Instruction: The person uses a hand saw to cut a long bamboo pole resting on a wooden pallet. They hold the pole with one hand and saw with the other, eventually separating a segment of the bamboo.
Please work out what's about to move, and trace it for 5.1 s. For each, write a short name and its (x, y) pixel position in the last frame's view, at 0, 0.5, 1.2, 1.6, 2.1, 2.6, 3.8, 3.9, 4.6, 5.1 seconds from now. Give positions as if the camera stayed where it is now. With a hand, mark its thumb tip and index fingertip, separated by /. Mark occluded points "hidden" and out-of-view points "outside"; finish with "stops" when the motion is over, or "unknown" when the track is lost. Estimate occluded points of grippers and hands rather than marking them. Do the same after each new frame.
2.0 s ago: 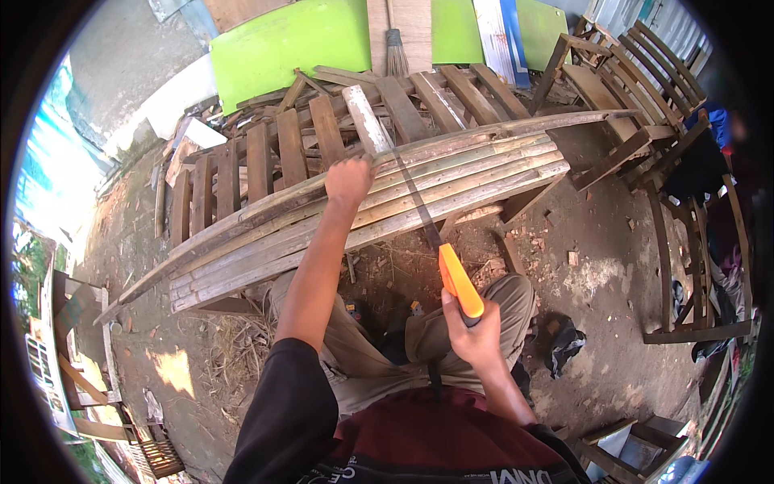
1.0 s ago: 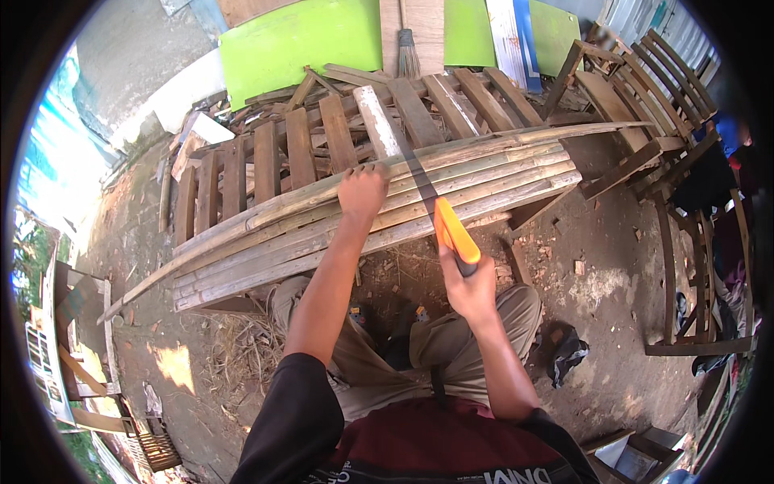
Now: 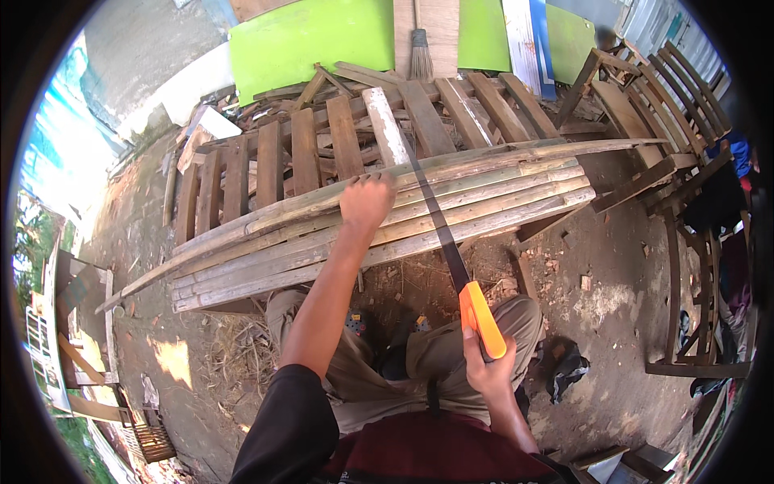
hand saw with orange handle: (458, 271) (454, 258) (429, 216) (435, 208) (437, 218) (432, 215) (447, 240) (431, 197) (449, 266) (445, 255)
right hand: (466, 328)/(465, 326) (463, 315)/(462, 323) (435, 264)/(438, 279) (441, 250)/(444, 266) (440, 266)/(444, 282) (437, 268)/(440, 280) (454, 282)/(456, 296) (434, 239)/(438, 264) (453, 319)/(453, 326) (452, 308)/(454, 320)

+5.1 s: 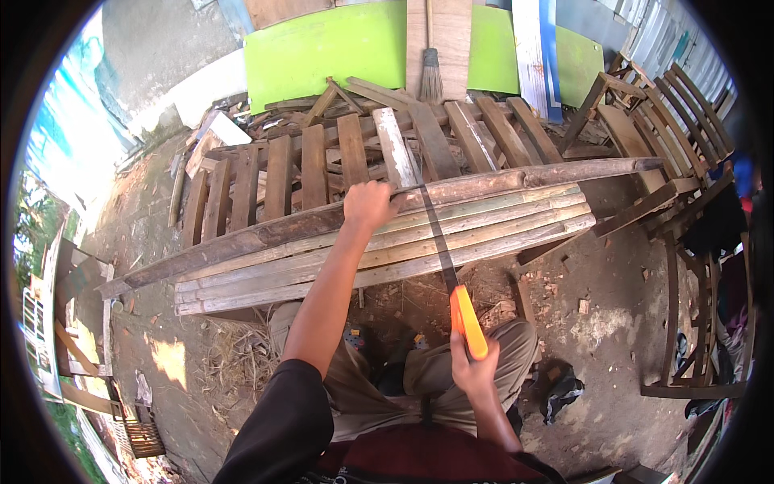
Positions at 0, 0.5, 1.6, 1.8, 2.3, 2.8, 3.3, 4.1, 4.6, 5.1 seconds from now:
hand saw with orange handle: (451, 278) (465, 281) (456, 271) (451, 268) (466, 244) (446, 246) (435, 269) (456, 271) (446, 263) (446, 265)
left hand: (404, 201)/(389, 199) (407, 191)/(389, 187) (399, 172)/(393, 180) stops
right hand: (454, 330)/(455, 342) (471, 333)/(470, 343) (458, 328)/(467, 323) (452, 325)/(461, 322) (464, 301)/(468, 299) (448, 292)/(454, 291) (426, 328)/(435, 333) (453, 327)/(455, 336) (447, 333)/(457, 310) (437, 327)/(455, 322)

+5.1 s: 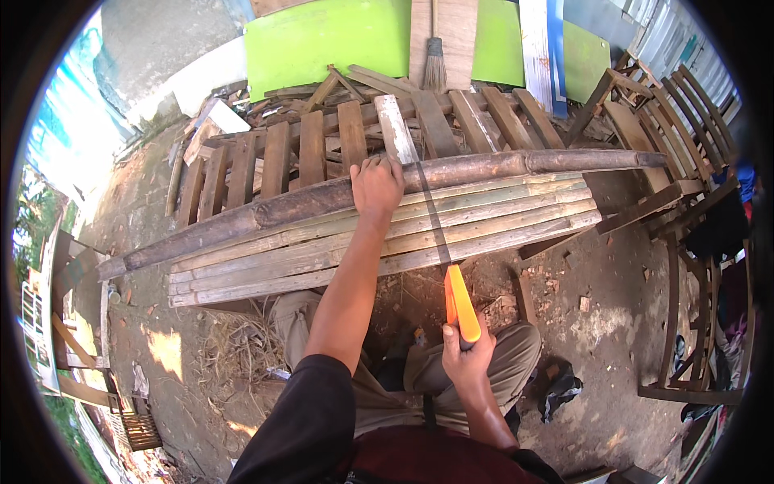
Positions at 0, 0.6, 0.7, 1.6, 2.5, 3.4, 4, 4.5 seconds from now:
hand saw with orange handle: (446, 259) (452, 240) (449, 238) (449, 249) (452, 250) (455, 268) (476, 279) (468, 272)
left hand: (393, 159)/(389, 171) (394, 160)/(392, 169) (392, 159)/(390, 169) (386, 151)/(382, 164) (395, 155)/(384, 158) (402, 172)/(393, 162) (391, 163)/(378, 175) (394, 156)/(382, 167)
right hand: (436, 324)/(454, 319) (451, 294)/(465, 294) (449, 296)/(463, 294) (449, 301)/(460, 298) (455, 296)/(462, 291) (459, 323)/(465, 320) (480, 342)/(478, 348) (474, 334)/(473, 341)

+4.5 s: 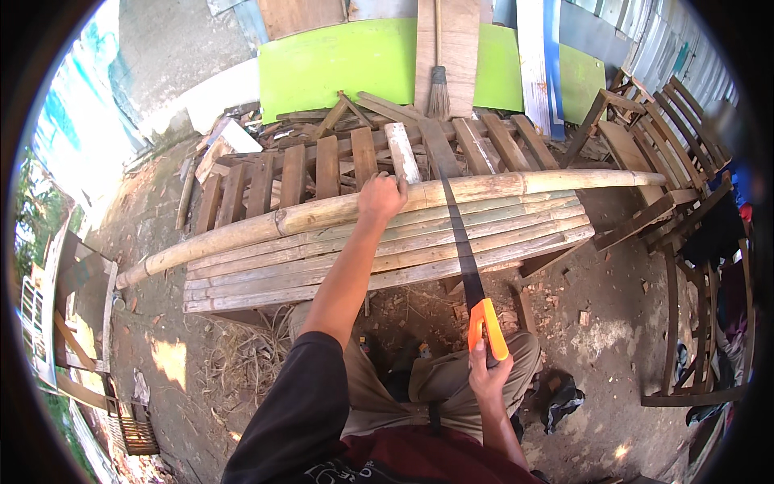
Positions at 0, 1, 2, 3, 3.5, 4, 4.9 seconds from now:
hand saw with orange handle: (472, 283) (491, 294) (475, 287) (468, 208) (470, 224) (466, 176) (458, 160)
long split bamboo pole: (397, 198) (424, 188) (401, 191) (405, 200) (398, 208) (399, 212) (404, 216)
left hand: (404, 178)/(392, 189) (435, 201)/(415, 178) (426, 202)/(401, 184) (427, 200)/(406, 191) (392, 176)/(366, 174) (395, 190)/(367, 181) (398, 204)/(371, 192)
right hand: (478, 340)/(477, 348) (486, 351)/(488, 352) (479, 347)/(479, 351) (480, 248)/(481, 270) (484, 268)/(495, 275) (479, 194)/(497, 204) (475, 157)/(485, 165)

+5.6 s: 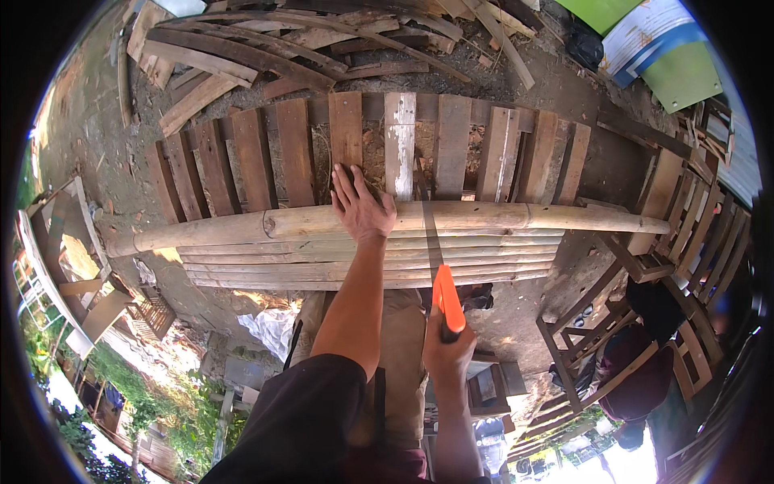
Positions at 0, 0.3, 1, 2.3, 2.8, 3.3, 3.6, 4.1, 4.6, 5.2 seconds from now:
hand saw with orange handle: (438, 266) (436, 237) (435, 244) (432, 239) (433, 266) (433, 295) (432, 224) (439, 299) stops
right hand: (434, 317)/(437, 317) (435, 286)/(438, 293) (430, 288)/(433, 299) (424, 286)/(427, 301) (421, 315)/(423, 327) (424, 355)/(423, 355) (426, 266)/(426, 279) (427, 349)/(429, 354) (429, 340)/(431, 350) (424, 340)/(428, 354)

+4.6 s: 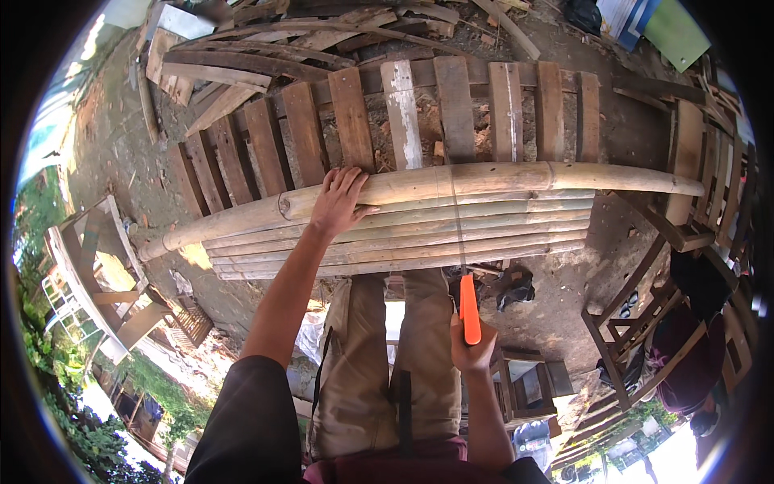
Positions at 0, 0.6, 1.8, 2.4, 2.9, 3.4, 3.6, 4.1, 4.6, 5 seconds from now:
hand saw with orange handle: (463, 261) (460, 266) (461, 240) (445, 172) (447, 185) (458, 229) (454, 200) (450, 172) (445, 174) (450, 210)
left hand: (373, 208)/(363, 173) (375, 204)/(364, 172) (389, 151)/(355, 136) (393, 152)/(360, 133) (391, 152)/(357, 132) (391, 156)/(357, 134) (394, 159)/(357, 136) unknown
right hand: (455, 318)/(458, 330) (449, 319)/(454, 335) (457, 293)/(463, 315) (443, 226)/(448, 248) (446, 242)/(452, 263) (458, 288)/(460, 302) (452, 246)/(458, 267) (451, 229)/(457, 250) (444, 207)/(452, 234) (461, 265)/(460, 279)

